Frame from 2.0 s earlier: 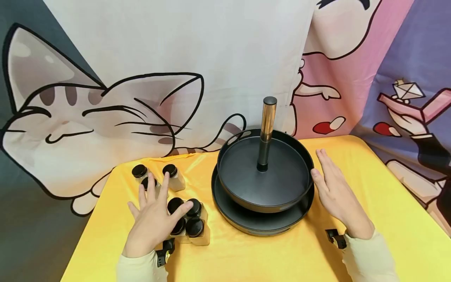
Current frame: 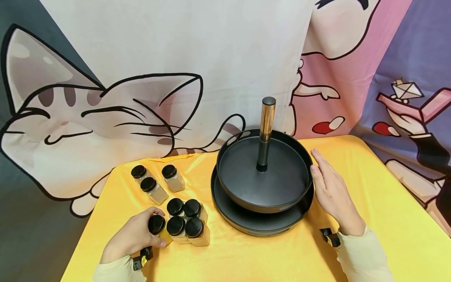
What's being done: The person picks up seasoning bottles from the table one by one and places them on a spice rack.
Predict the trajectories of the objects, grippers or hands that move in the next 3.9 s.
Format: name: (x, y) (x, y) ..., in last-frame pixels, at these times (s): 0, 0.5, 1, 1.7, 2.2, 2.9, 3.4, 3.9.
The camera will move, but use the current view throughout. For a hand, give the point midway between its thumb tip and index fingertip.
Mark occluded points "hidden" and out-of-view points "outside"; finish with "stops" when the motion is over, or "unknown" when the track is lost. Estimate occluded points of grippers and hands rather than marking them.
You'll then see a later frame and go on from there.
black-lidded jar of yellow spice: (160, 229) (159, 226) (155, 217) (145, 203) (146, 189) (172, 161) (193, 150) (214, 145)
left hand: (164, 231) (162, 228) (157, 218) (142, 203) (139, 190) (167, 162) (191, 151) (211, 144)

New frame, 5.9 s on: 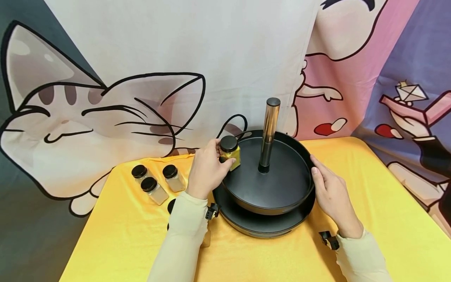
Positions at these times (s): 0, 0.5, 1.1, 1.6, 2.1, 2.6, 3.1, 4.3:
left hand: (228, 149) (227, 149) (227, 149) (214, 153) (193, 164) (180, 183) (171, 197) (180, 213)

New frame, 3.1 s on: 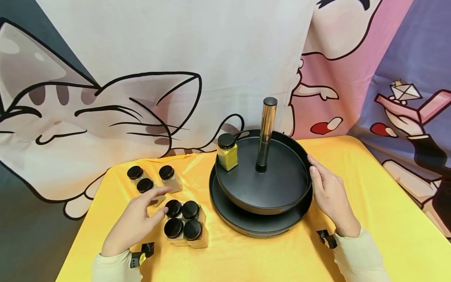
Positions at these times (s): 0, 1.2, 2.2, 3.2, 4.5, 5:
black-lidded jar of white seasoning: (175, 211) (175, 210) (170, 206) (160, 196) (182, 174) (202, 167)
left hand: (168, 198) (177, 214) (167, 209) (157, 199) (180, 178) (202, 171)

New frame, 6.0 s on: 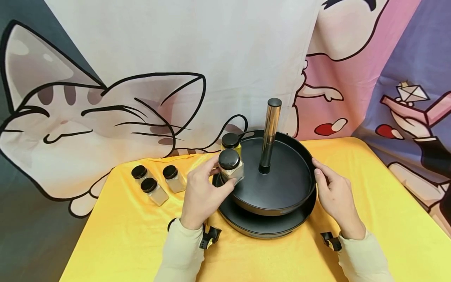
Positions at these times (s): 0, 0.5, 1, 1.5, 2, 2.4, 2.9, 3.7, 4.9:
left hand: (231, 169) (233, 171) (233, 171) (229, 170) (212, 177) (189, 186) (178, 204) (184, 227) (183, 235)

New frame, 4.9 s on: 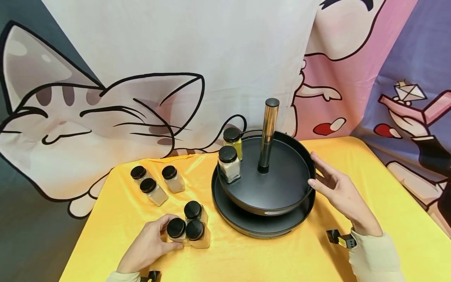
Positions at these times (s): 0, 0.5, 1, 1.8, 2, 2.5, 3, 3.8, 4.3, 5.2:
black-lidded jar of beige spice: (178, 231) (178, 231) (177, 231) (166, 224) (164, 219) (168, 207) (185, 192) (218, 179) (234, 177) (244, 181)
left hand: (183, 235) (182, 236) (178, 234) (166, 228) (164, 223) (168, 211) (187, 194) (221, 182) (237, 180) (246, 184)

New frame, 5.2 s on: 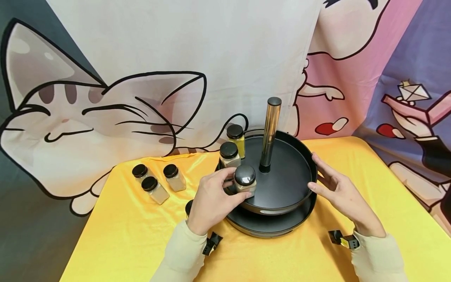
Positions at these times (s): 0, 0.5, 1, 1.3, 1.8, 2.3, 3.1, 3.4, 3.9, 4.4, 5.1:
left hand: (247, 183) (247, 184) (247, 183) (243, 184) (219, 184) (198, 195) (192, 222) (197, 231) (198, 232) stops

